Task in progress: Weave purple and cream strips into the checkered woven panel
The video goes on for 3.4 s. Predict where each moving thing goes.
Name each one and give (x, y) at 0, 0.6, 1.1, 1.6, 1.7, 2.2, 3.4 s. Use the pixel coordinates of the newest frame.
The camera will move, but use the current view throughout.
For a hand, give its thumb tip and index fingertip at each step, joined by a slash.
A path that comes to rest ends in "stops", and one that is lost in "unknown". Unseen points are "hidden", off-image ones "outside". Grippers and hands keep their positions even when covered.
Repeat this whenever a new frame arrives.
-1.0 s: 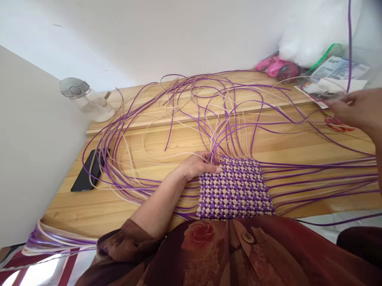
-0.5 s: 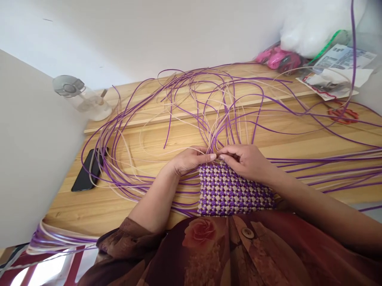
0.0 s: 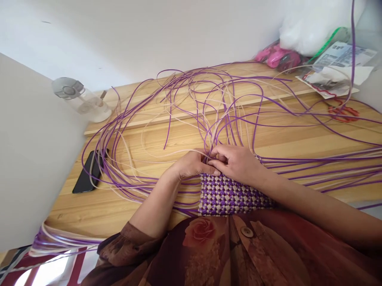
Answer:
left hand: (220, 175)/(219, 167) (224, 172)/(224, 165) (226, 168)/(222, 161) (228, 162)/(221, 160) (228, 161)/(221, 161) (226, 159)/(221, 160) (230, 162)/(225, 160)
right hand: (213, 162)/(214, 158) (216, 156)/(218, 153) (225, 135)/(232, 139) (221, 132)/(228, 135) (225, 132)/(230, 135) (230, 132)/(231, 134) (223, 133)/(226, 136)

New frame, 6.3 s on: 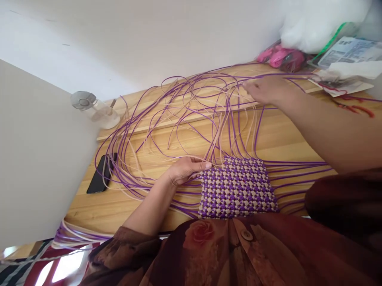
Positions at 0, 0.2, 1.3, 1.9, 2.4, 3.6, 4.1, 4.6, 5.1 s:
purple and cream checkered woven panel: (236, 188) (235, 191) (235, 189) (234, 196) (231, 193) stops
purple weaving strip: hidden hidden hidden hidden (217, 155) (224, 159) (233, 175) (233, 184) (234, 189)
left hand: (213, 166)/(213, 170) (216, 171)/(216, 173) (224, 173)/(220, 170) (224, 172)/(218, 168) (224, 171)/(218, 169) (223, 171)/(219, 169) (224, 169)/(223, 166) stops
right hand: (236, 92)/(253, 97) (226, 154)/(230, 156) (303, 85)/(307, 107) (222, 159)/(215, 159) (221, 153)/(214, 151) (230, 155)/(222, 154) (227, 172)/(218, 162) (224, 152)/(219, 150) (229, 165)/(234, 170)

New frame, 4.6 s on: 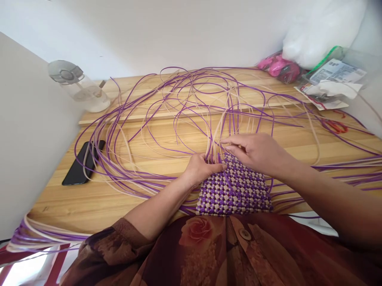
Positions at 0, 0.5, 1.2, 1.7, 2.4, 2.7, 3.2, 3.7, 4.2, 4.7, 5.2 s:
purple and cream checkered woven panel: (233, 188) (233, 189) (232, 190) (232, 192) (230, 190) (229, 189) (235, 189) (234, 188) (234, 190) (234, 191) (233, 195)
purple weaving strip: (234, 181) (233, 187) (230, 185) (223, 181) (225, 180) (236, 174) hidden hidden hidden hidden hidden
left hand: (228, 166)/(223, 163) (228, 166)/(223, 164) (228, 164)/(221, 159) (221, 162)/(216, 165) (224, 162)/(218, 166) (225, 163)/(218, 165) (227, 161)/(222, 162) (227, 163)/(218, 164) (226, 164)/(220, 163) stops
right hand: (227, 149)/(221, 147) (233, 162)/(236, 168) (232, 164)/(233, 168) (227, 163)/(232, 170) (230, 167)/(231, 164) (241, 178)/(240, 181) (224, 157)/(224, 160) (242, 167)/(242, 171) (227, 156)/(228, 158) (228, 156)/(218, 151) (214, 154)/(216, 158)

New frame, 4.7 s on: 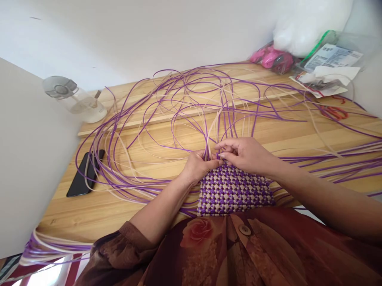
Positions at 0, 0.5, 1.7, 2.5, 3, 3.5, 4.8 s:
cream weaving strip: hidden hidden (200, 104) (181, 142) (195, 144) (205, 145) hidden
right hand: (225, 154)/(215, 150) (210, 153)/(213, 157) (187, 89)/(177, 114) (182, 134)/(188, 141) unknown

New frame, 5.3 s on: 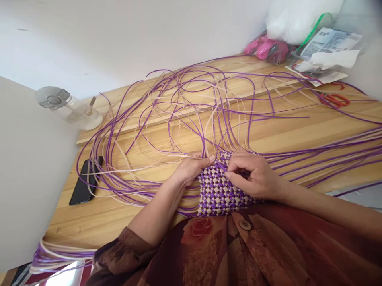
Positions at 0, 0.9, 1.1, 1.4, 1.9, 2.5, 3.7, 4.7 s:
purple weaving strip: (226, 169) (217, 173) (223, 167) (223, 166) (223, 167) (220, 166) (225, 142) hidden
left hand: (217, 158)/(217, 162) (218, 160)/(214, 164) (217, 158)/(215, 163) (218, 158)/(214, 162) (218, 158)/(214, 162) (219, 159)/(214, 163) (217, 170)/(215, 167) (217, 171)/(215, 166)
right hand: (225, 172)/(231, 177) (219, 177)/(226, 181) (221, 162)/(229, 173) (214, 147)/(215, 150) (215, 153)/(219, 155) (209, 144)/(217, 147) (228, 143)/(236, 148) (217, 155)/(208, 157)

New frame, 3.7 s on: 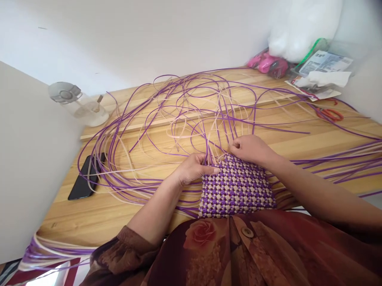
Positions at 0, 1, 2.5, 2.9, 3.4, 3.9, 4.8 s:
cream weaving strip: hidden (220, 160) (234, 189) (235, 193) (234, 192) (238, 192) (238, 197)
left hand: (222, 172)/(218, 169) (221, 173)/(219, 169) (226, 166)/(218, 165) (222, 161)/(216, 164) (224, 161)/(219, 166) stops
right hand: (231, 148)/(239, 153) (222, 157)/(213, 160) (222, 151)/(224, 154) (224, 162)/(229, 165) (224, 162)/(231, 167) (233, 158)/(224, 141) (236, 136)/(233, 120)

